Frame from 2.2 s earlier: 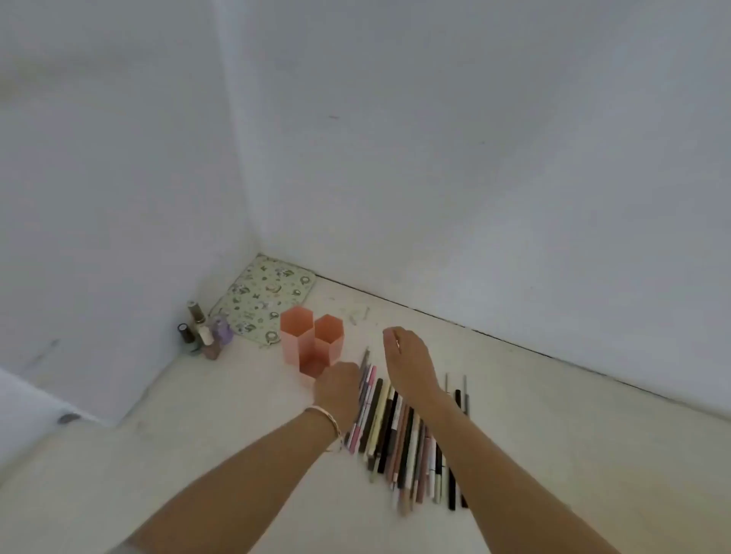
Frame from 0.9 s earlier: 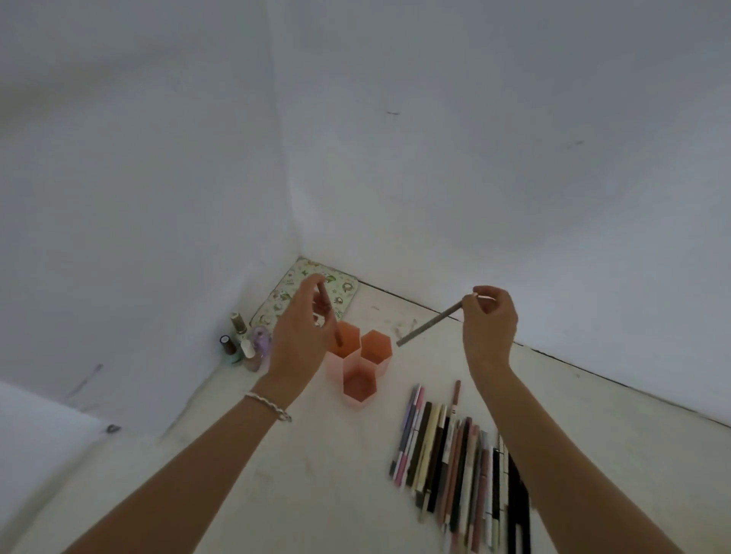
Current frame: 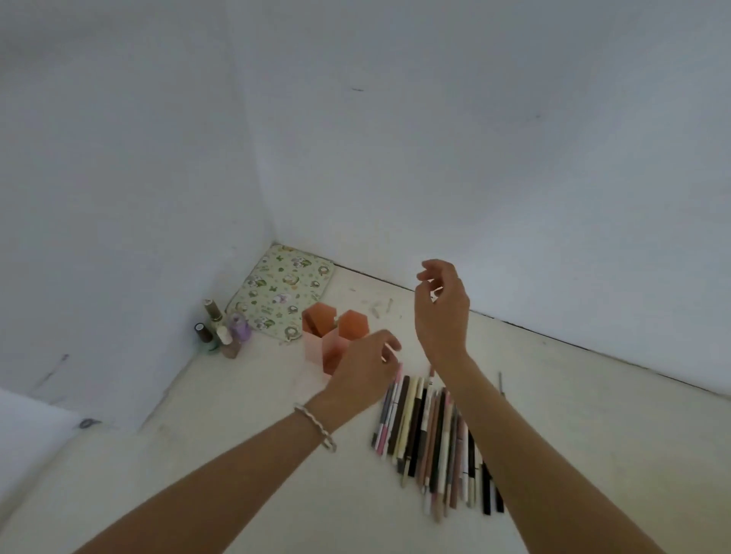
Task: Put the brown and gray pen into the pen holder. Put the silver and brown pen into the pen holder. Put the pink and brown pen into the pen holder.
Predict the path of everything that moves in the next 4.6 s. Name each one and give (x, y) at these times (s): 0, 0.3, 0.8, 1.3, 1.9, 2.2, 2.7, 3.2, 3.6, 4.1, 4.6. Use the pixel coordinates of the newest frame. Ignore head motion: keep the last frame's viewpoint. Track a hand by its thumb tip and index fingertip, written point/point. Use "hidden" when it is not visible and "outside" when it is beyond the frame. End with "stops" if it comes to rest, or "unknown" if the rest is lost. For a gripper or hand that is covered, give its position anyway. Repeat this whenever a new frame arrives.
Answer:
gray pen: (349, 315) (330, 319) hidden hidden hidden hidden hidden hidden hidden hidden hidden
silver and lavender pen: (385, 409) (387, 378) (389, 328) (305, 274) (276, 259) (304, 297) hidden hidden hidden hidden hidden
gray-brown pen with clear cap: hidden hidden (381, 405) (381, 405) (405, 326) (371, 274) hidden hidden hidden hidden hidden
pink pen: (391, 411) (391, 411) (391, 411) (391, 411) (391, 411) (391, 411) (391, 411) (396, 375) (413, 337) (315, 267) (334, 312)
reddish-brown pen: (431, 382) (431, 382) (431, 382) (431, 382) (431, 382) (431, 382) (431, 382) (431, 382) (440, 343) (456, 272) (382, 285)
left hand: (390, 354)/(398, 351) (393, 366)/(392, 356) (392, 301)/(391, 278) (289, 255)/(280, 225) (256, 241)/(242, 213) (302, 295)/(303, 275) (339, 330)/(350, 327) (390, 374)/(388, 372) (412, 326)/(405, 273) (305, 261)/(275, 221) (272, 296)/(270, 272)
right hand: (425, 288)/(421, 265) (468, 324)/(461, 304) (424, 342)/(417, 334) (398, 344)/(404, 341) (419, 289)/(422, 289) (411, 242)/(416, 233) (364, 298)/(362, 283) (480, 319)/(474, 309) (435, 359)/(437, 352) (485, 242)/(490, 230) (408, 258)/(413, 245)

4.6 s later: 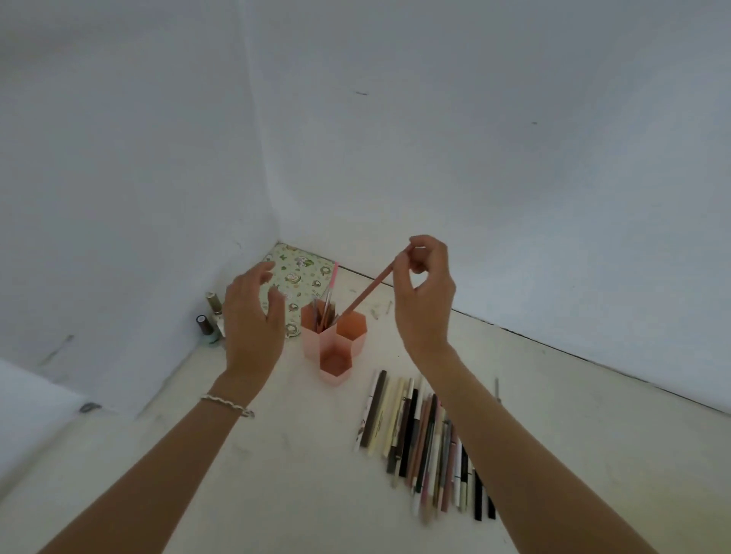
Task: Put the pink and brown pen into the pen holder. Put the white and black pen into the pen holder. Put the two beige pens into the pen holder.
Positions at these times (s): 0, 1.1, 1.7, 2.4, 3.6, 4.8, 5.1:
white pen: (365, 409) hidden (391, 332) (314, 306) hidden hidden hidden
brown-black pen: (373, 409) (373, 409) (373, 409) (390, 387) hidden hidden hidden
beige pen: (383, 414) (383, 414) (383, 414) (383, 414) (383, 414) (386, 335) (304, 279)
beige pen: (392, 417) (392, 417) (392, 417) (392, 417) (392, 417) (392, 417) (407, 360)
left hand: (271, 290)/(270, 266) (378, 387)/(375, 374) (390, 344)/(385, 324) (312, 284)/(300, 253) (327, 307)/(336, 298) (386, 317)/(386, 282) (293, 268)/(283, 237)
right hand: (404, 257)/(409, 244) (464, 337)/(456, 317) (439, 336)/(431, 325) (405, 351)/(406, 356) (369, 296)/(364, 278) (412, 376)/(409, 372) (421, 323)/(420, 323)

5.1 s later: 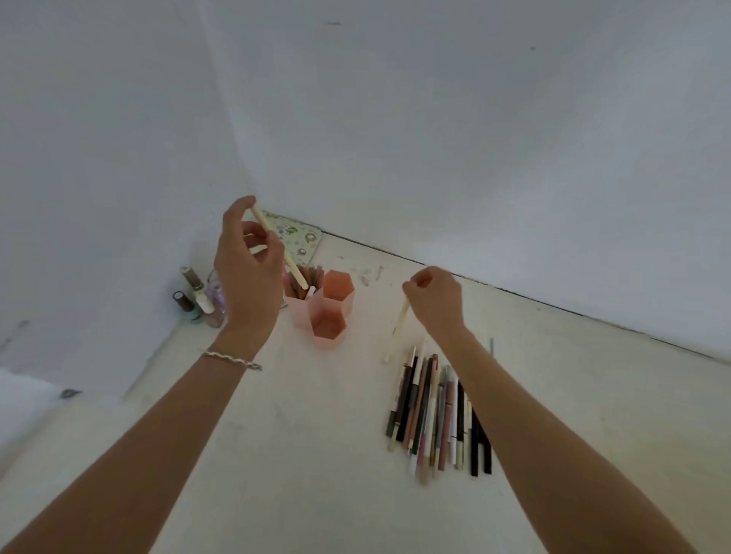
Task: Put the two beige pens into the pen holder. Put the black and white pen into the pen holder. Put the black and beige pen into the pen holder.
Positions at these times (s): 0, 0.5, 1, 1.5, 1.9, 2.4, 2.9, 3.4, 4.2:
beige pen: (280, 246) (297, 289) hidden hidden hidden hidden hidden hidden hidden
beige pen: (397, 326) (331, 247) hidden hidden hidden hidden hidden hidden hidden
black and white pen: hidden (386, 403) (386, 403) (391, 346) (395, 306) (323, 261) (281, 264) hidden hidden
white pen with dark cap: hidden hidden hidden hidden (406, 396) (385, 344) (348, 249) (306, 259) hidden
left hand: (268, 234)/(253, 200) (235, 251)/(233, 228) (292, 263)/(296, 238) (405, 372)/(397, 364) (391, 304)/(388, 299) (321, 256)/(293, 202) (283, 265)/(278, 236) (238, 249)/(239, 216) (395, 367)/(395, 360)
right hand: (412, 287)/(410, 286) (370, 212)/(370, 203) (350, 262)/(344, 244) (484, 303)/(473, 288) (461, 309)/(452, 297) (433, 318)/(430, 320) (388, 204)/(386, 195) (331, 240)/(328, 232) (500, 305)/(487, 287)

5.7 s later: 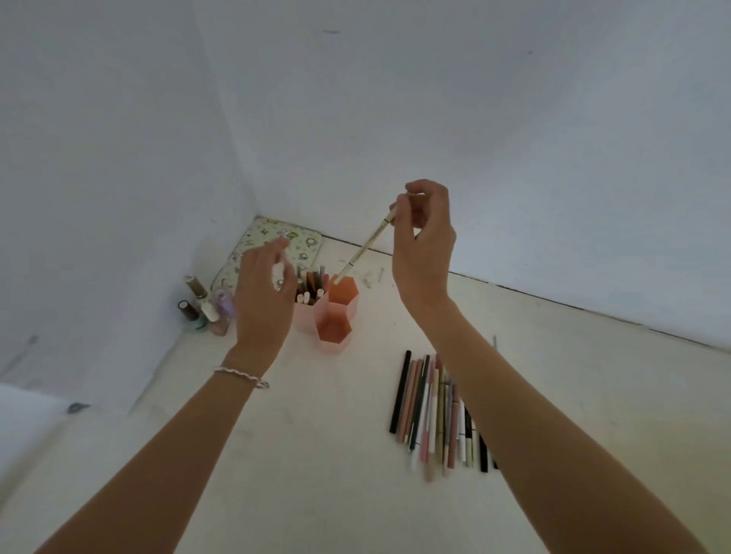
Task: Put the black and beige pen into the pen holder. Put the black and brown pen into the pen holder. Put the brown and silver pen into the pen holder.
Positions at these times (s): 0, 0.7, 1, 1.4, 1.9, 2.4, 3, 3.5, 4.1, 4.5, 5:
thick black pen: (401, 392) (401, 392) (401, 392) (404, 392) (393, 308) (377, 309) hidden hidden hidden hidden hidden
light brown pen: (407, 401) (407, 401) (407, 401) (407, 401) (407, 401) (401, 395) (387, 221) (316, 281) hidden hidden hidden
slim copper-brown pen: (412, 402) (412, 402) (412, 402) (412, 402) (412, 402) (412, 402) (412, 402) (412, 402) (412, 402) (418, 388) (440, 333)
left hand: (287, 263)/(285, 244) (313, 266)/(320, 244) (395, 353)/(398, 341) (415, 364)/(400, 361) (385, 284)/(378, 256) (369, 284)/(364, 252) (288, 277)/(291, 263) (240, 264)/(240, 233) (419, 362)/(411, 364) (425, 367)/(417, 362) (437, 313)/(439, 306)
right hand: (407, 200)/(408, 191) (371, 262)/(366, 251) (471, 289)/(459, 274) (492, 322)/(477, 310) (406, 344)/(422, 352) (402, 349)/(412, 359) (413, 211)/(415, 213) (322, 269)/(318, 268) (506, 296)/(490, 278) (555, 330)/(541, 318) (507, 356)/(502, 352)

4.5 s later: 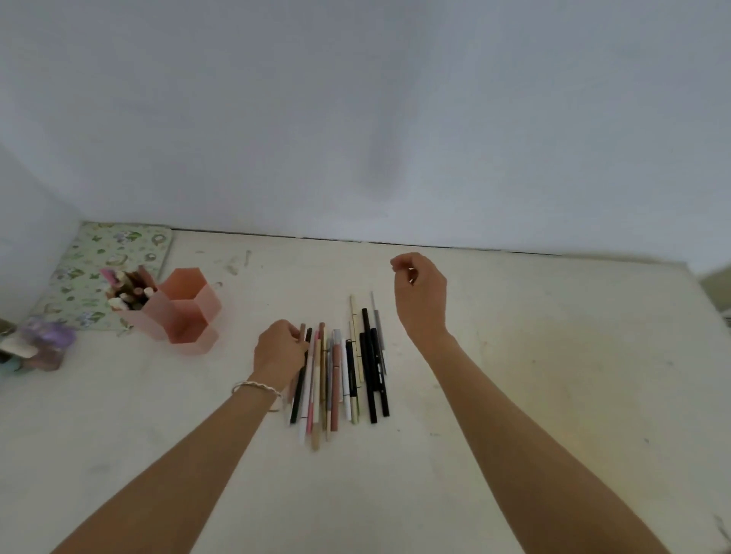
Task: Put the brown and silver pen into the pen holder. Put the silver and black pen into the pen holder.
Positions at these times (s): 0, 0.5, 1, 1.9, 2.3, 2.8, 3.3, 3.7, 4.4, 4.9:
slim copper-brown pen: (297, 363) (292, 303) (52, 240) hidden hidden hidden hidden hidden hidden hidden
silver-gray pen: (378, 335) (382, 338) (249, 201) hidden hidden hidden hidden hidden hidden hidden
silver pen with clear cap: hidden (297, 380) (297, 380) (297, 380) (292, 381) (293, 330) (230, 250) (59, 250) hidden hidden
black pen: (380, 375) (380, 375) (380, 375) (380, 375) (380, 375) (380, 375) (395, 334) (250, 228) (139, 286) (145, 279)
left hand: (304, 340)/(297, 337) (293, 284)/(292, 276) (41, 224)/(3, 189) (100, 268)/(103, 246) (291, 347)/(291, 341) (295, 307)/(292, 301) (215, 227)/(194, 190) (51, 238)/(18, 203) outside (293, 341)/(293, 338)
right hand: (407, 273)/(391, 265) (385, 309)/(381, 306) (269, 183)/(268, 143) (196, 255)/(174, 223) (367, 247)/(350, 224) (408, 293)/(398, 282) (390, 309)/(389, 294) (266, 210)/(269, 175) (138, 273)/(125, 261) (345, 243)/(328, 220)

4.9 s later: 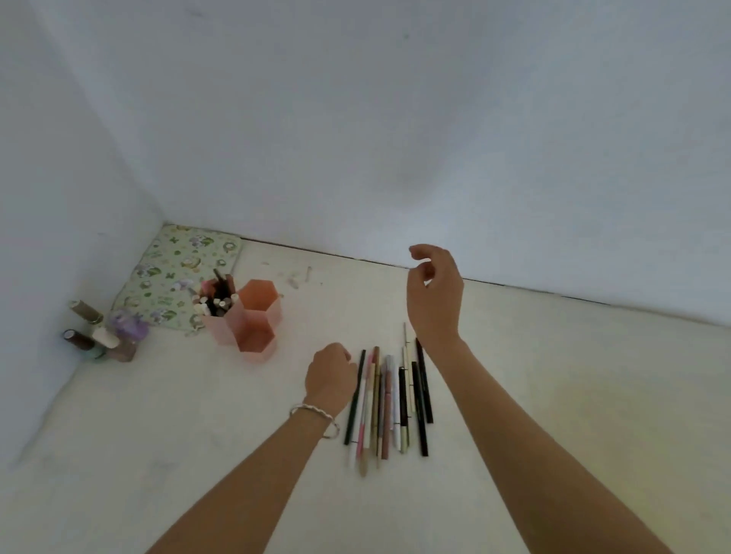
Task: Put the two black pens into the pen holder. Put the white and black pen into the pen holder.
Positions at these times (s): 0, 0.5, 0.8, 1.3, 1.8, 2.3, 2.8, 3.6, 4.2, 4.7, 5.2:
slim green-black pen: (355, 396) (353, 369) (352, 330) (182, 244) (199, 290) hidden hidden hidden hidden hidden hidden
black pen with lettering: (424, 382) (424, 382) (427, 381) (380, 258) (224, 247) (212, 285) hidden hidden hidden hidden hidden
white pen with thin band: (359, 414) (359, 414) (359, 414) (359, 414) (359, 414) (359, 414) (356, 414) (318, 279) (173, 261) hidden hidden
long black pen: (419, 409) (419, 409) (419, 409) (419, 409) (419, 409) (419, 409) (419, 409) (430, 346) (286, 253) (238, 244) (218, 295)
left hand: (349, 361)/(347, 358) (357, 338)/(352, 337) (347, 298)/(344, 284) (148, 215)/(136, 186) (105, 267)/(93, 240) (190, 281)/(197, 262) (369, 360)/(363, 369) (306, 235)/(299, 229) (157, 227)/(153, 224) (114, 265)/(112, 239) (152, 289)/(153, 259)
right hand: (421, 275)/(409, 252) (446, 331)/(439, 321) (427, 352)/(420, 340) (390, 239)/(396, 209) (247, 231)/(248, 202) (289, 266)/(280, 232) (451, 308)/(439, 285) (435, 313)/(435, 302) (316, 226)/(320, 205) (266, 222)/(264, 199) (227, 279)/(217, 272)

